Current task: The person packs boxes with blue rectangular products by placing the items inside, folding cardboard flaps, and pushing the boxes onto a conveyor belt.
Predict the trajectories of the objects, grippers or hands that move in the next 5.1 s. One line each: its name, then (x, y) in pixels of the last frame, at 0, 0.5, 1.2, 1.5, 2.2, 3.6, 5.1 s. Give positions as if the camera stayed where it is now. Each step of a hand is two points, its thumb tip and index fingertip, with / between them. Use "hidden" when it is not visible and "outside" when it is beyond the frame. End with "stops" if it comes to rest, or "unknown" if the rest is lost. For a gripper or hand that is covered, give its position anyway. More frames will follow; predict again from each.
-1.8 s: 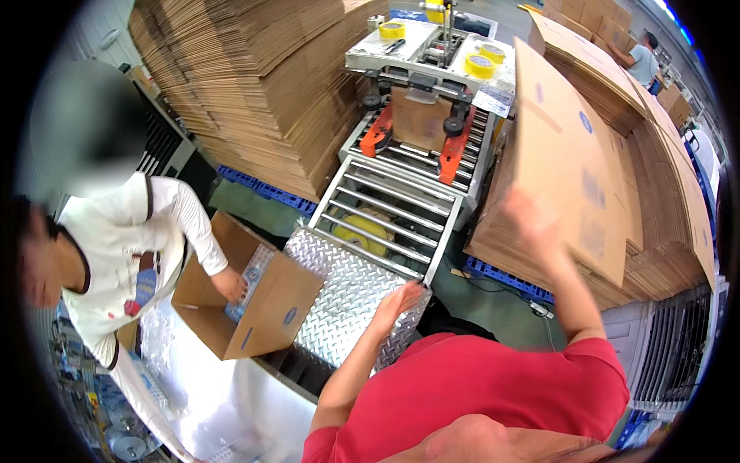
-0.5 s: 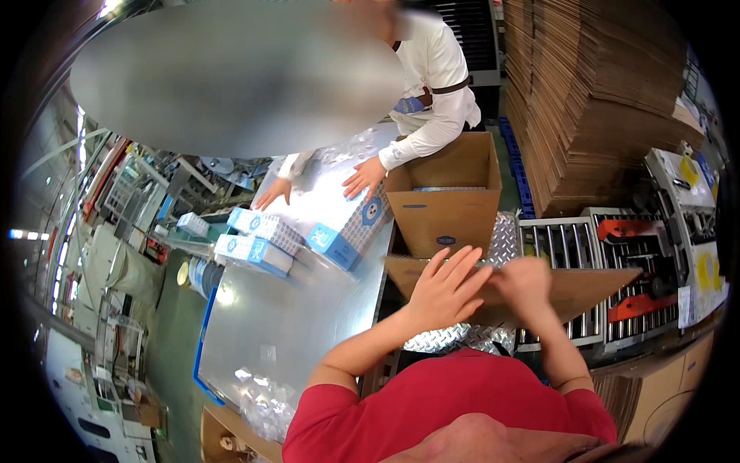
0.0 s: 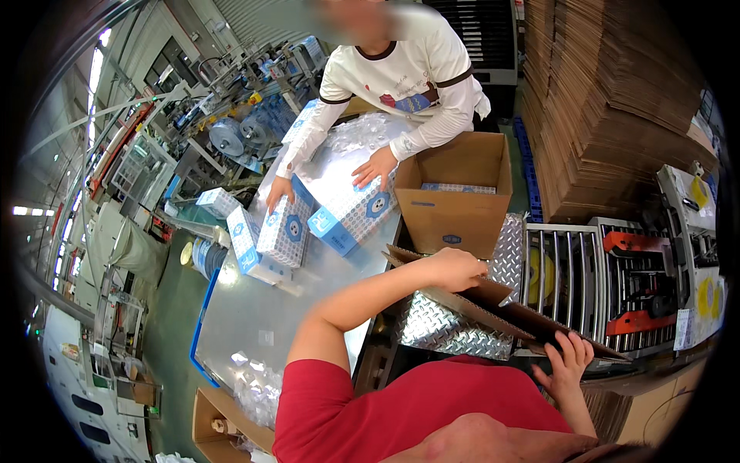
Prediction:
brown cardboard box: (497, 307) (428, 272) (435, 283) (500, 291) (506, 299) (438, 263) (438, 263)
blue and white tissue pack: (249, 245) (249, 245) (249, 245) (249, 245) (249, 245) (253, 219) (320, 275)
blue and white tissue pack: hidden hidden hidden hidden (208, 207) (208, 207) (316, 269)
left hand: (477, 284)/(473, 271) (404, 289)/(399, 277) (399, 271)/(382, 234) (423, 303)/(416, 297) (537, 347)/(545, 320) (360, 297)/(374, 306) (293, 273)/(275, 248)
right hand: (539, 364)/(551, 345) (445, 328)/(440, 304) (491, 268)/(504, 247) (575, 282)/(576, 277) (548, 310)/(563, 277) (359, 273)/(354, 231) (359, 282)/(333, 276)

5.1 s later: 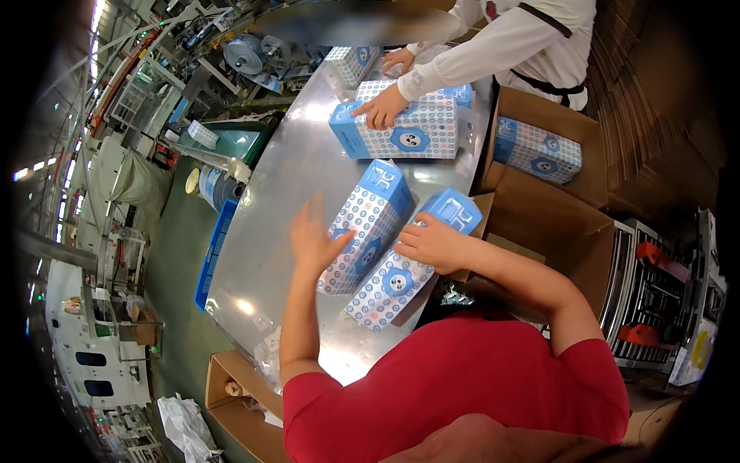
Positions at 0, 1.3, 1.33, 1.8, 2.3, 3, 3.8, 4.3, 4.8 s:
blue and white tissue pack: (410, 264) (536, 264) (529, 266) (510, 265) (510, 265) (510, 265) (510, 265) hidden hidden
blue and white tissue pack: (364, 226) (507, 307) (506, 304) (497, 290) (497, 290) hidden hidden hidden hidden
blue and white tissue pack: (202, 135) (202, 135) (202, 135) (309, 148) (301, 157) (348, 227) (486, 299) (517, 296) (508, 296)
blue and white tissue pack: (393, 127) (393, 127) (393, 127) (393, 127) (383, 160) (427, 283) (627, 266) (514, 255) (513, 249)
left hand: (342, 235)/(321, 202) (486, 307)/(493, 293) (487, 307)/(494, 294) (334, 163)/(317, 149) (323, 169)/(302, 159) (348, 238)/(336, 194) (517, 312)/(529, 298) (498, 286)/(500, 273) (279, 333)/(259, 335)
right hand: (431, 257)/(402, 248) (547, 286)/(530, 262) (540, 284)/(521, 259) (458, 215)/(457, 210) (450, 237)/(450, 236) (445, 291)/(412, 269) (621, 318)/(621, 295) (520, 262)/(507, 242) (511, 263)/(506, 245)

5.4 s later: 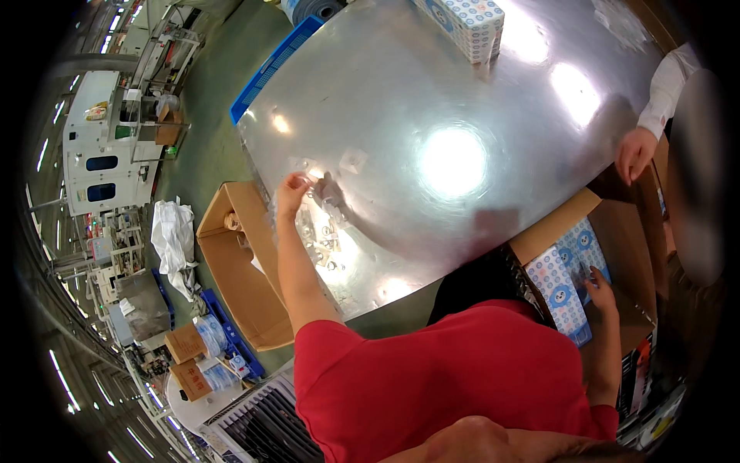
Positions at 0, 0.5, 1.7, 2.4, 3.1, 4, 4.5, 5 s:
blue and white tissue pack: (462, 23) (462, 23) (462, 23) (462, 23) (462, 23) (546, 167) (525, 180) (634, 397)
blue and white tissue pack: hidden hidden outside outside outside outside (484, 100) (657, 246)
small clear plastic hook: (306, 179) (358, 163) (404, 147) (562, 226) (542, 234) hidden hidden hidden
left hand: (311, 184)/(305, 175) (382, 178)/(377, 163) (402, 150)/(403, 145) (575, 219)/(575, 221) (575, 175)/(591, 151) outside (493, 118)/(528, 76) (610, 244)/(654, 211)
right hand: (586, 282)/(592, 266) (561, 234)/(565, 210) (592, 266)/(595, 263) (570, 242)/(571, 236) (566, 259)/(566, 237) (539, 202)/(538, 147) (527, 200)/(519, 163) (608, 417)/(621, 392)

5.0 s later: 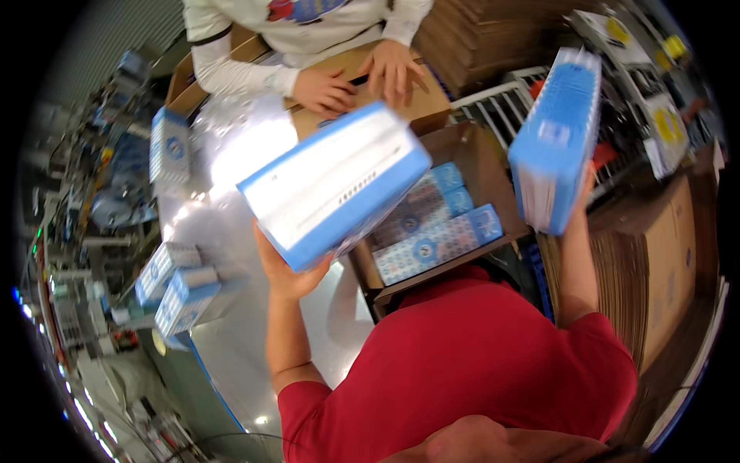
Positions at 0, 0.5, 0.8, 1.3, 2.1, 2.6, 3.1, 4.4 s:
brown cardboard box: (439, 214) (439, 214) (439, 214) (431, 218) (464, 199) (469, 203) (488, 174) (604, 109)
blue and white tissue pack: (555, 139) (451, 174) (415, 184) (410, 185) (410, 185) hidden hidden hidden
blue and white tissue pack: (335, 185) (405, 209) (431, 219) (425, 220) (425, 220) hidden hidden hidden
left hand: (333, 245)/(295, 203) (433, 222)/(425, 209) (421, 221)/(414, 195) (364, 212)/(345, 201) (456, 255)/(457, 226) (433, 181)/(431, 160) (431, 203)/(411, 197) (415, 268)/(408, 266)
right hand: (588, 161)/(563, 142) (497, 221)/(484, 168) (427, 208)/(406, 185) (462, 175)/(463, 146) (502, 233)/(491, 198) (495, 199)/(527, 165) (509, 149)/(515, 141) (655, 251)/(659, 241)

